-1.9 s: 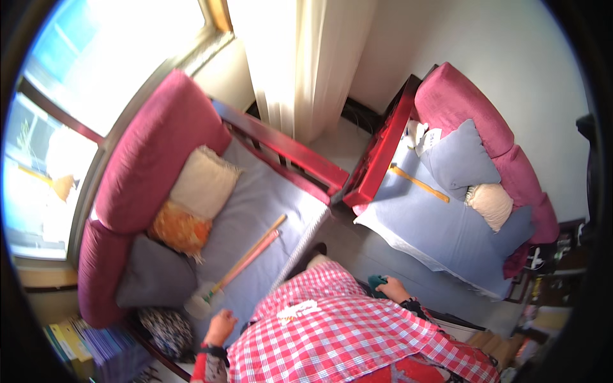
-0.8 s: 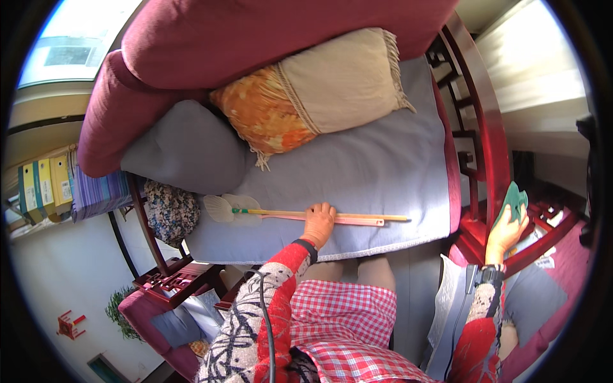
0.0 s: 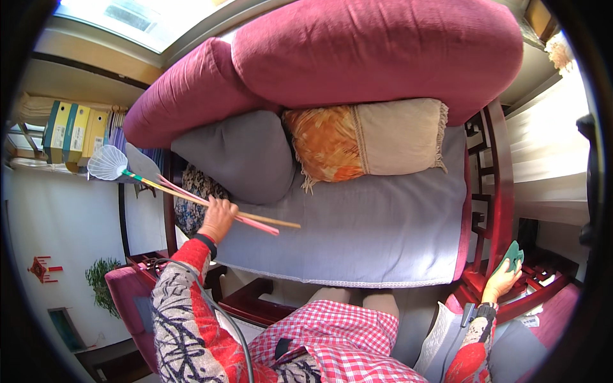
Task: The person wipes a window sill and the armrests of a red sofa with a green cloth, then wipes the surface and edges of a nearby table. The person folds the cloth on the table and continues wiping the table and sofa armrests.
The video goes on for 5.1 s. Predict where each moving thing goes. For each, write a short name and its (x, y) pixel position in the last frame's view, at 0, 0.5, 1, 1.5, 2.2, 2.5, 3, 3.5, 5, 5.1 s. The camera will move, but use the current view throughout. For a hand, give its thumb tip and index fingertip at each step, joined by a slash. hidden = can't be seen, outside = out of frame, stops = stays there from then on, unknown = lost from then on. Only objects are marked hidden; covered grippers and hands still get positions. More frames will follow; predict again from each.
green cloth: (512, 256) (513, 255) (503, 256) (493, 259) (491, 256) (491, 255) (491, 255) (487, 256) (541, 64) (538, 49)
bunch of fly swatters: (192, 196) (221, 197) (300, 210) stops
left hand: (230, 212)/(229, 209) (263, 220)/(263, 209) (447, 117)/(478, 88) (406, 29)/outside (404, 17)/outside (498, 175)/(510, 168) (497, 185)/(500, 177) (495, 187)/(498, 180) (433, 4)/outside (437, 13)/(436, 2)
right hand: (509, 260)/(518, 259) (510, 260)/(519, 258) (492, 262)/(505, 260) (485, 261)/(499, 258) (481, 259)/(497, 254) (482, 259)/(497, 253) (482, 257)/(498, 252) (479, 260)/(492, 255) (543, 94)/(546, 77) (539, 72)/(541, 56)

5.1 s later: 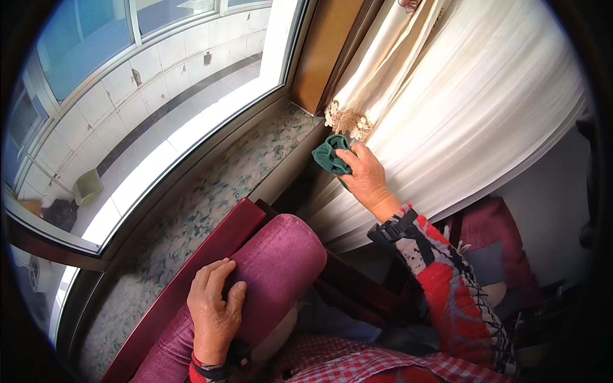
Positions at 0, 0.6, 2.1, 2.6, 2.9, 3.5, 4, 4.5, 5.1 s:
green cloth: (332, 154) (282, 130) (272, 138) (271, 143) (197, 207) (112, 336) (127, 288) (90, 344) (84, 359)
left hand: (239, 282)/(228, 262) (247, 289)/(227, 258) (283, 364)/(278, 361) unknown
right hand: (342, 181)/(340, 163) (288, 142)/(284, 131) (277, 145)/(269, 130) (274, 153)/(268, 136) (203, 217)/(194, 198) (133, 346)/(104, 316) (171, 312)/(166, 295) (183, 315)/(173, 300) (178, 316)/(165, 304)

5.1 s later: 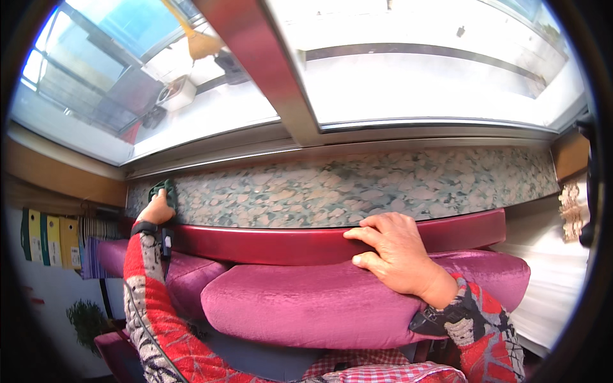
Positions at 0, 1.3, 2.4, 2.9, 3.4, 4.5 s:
green cloth: (164, 194) hidden (330, 120) hidden hidden hidden
right hand: (355, 259)/(351, 237) (450, 282)/(466, 254) (452, 271)/(465, 256) (448, 263)/(459, 249) (452, 266)/(465, 250) (450, 261)/(463, 244)

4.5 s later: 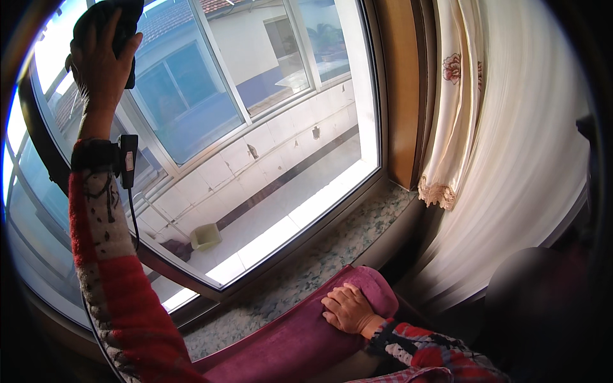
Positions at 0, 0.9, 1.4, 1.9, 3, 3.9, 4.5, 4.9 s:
green cloth: (110, 34) (259, 247) outside (289, 150) hidden (260, 190) (309, 186) (333, 183)
left hand: (140, 40)/(124, 12) (255, 262)/(263, 256) (180, 0)/outside (285, 185)/(306, 158) (270, 28)/outside (254, 209)/(269, 192) (311, 70)/(321, 47) (329, 202)/(336, 194)

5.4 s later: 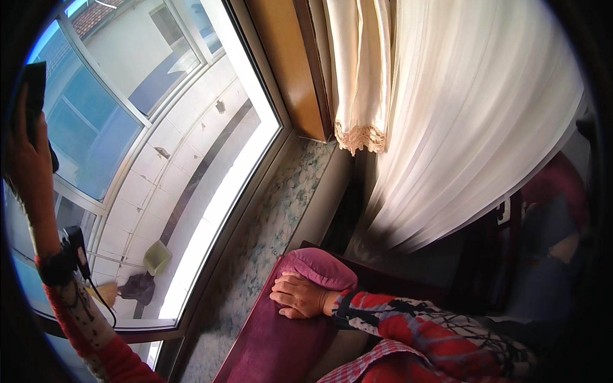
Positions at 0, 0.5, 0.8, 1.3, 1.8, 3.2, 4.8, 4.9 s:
green cloth: (231, 127) (233, 83) (235, 57) (266, 151) (199, 284) (211, 344) stops
right hand: (280, 312)/(270, 297) (278, 312)/(270, 296) (278, 312)/(270, 296) (284, 311)/(274, 293) (288, 302)/(281, 285) (288, 307)/(279, 291) (282, 300)/(272, 285) (282, 298)/(272, 283)

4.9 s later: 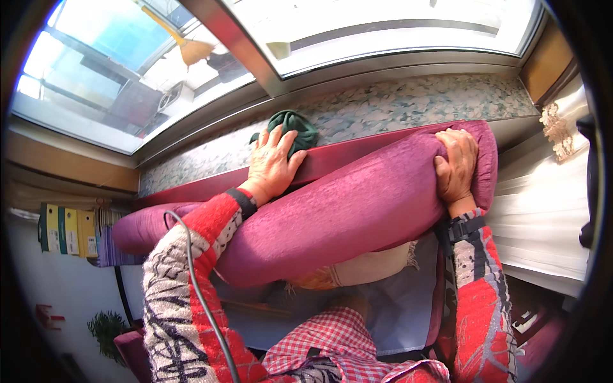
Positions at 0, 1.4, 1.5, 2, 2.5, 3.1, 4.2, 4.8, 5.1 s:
green cloth: (288, 132) (280, 124) (280, 124) (311, 115) (315, 122) (110, 131) (121, 163) (145, 173) (169, 160)
left hand: (302, 155)/(293, 132) (325, 130)/(314, 114) (325, 131)/(316, 113) (326, 139)/(317, 123) (329, 138)/(324, 129) (99, 130)/(104, 128) (127, 175)/(127, 166) (150, 181)/(153, 173) (178, 166)/(178, 152)
right hand: (435, 157)/(440, 135) (450, 148)/(452, 137) (456, 150)/(458, 140) (460, 158)/(463, 148) (318, 155)/(327, 146) (355, 146)/(363, 133) (378, 150)/(382, 143) (356, 151)/(364, 145) (345, 149)/(351, 146)

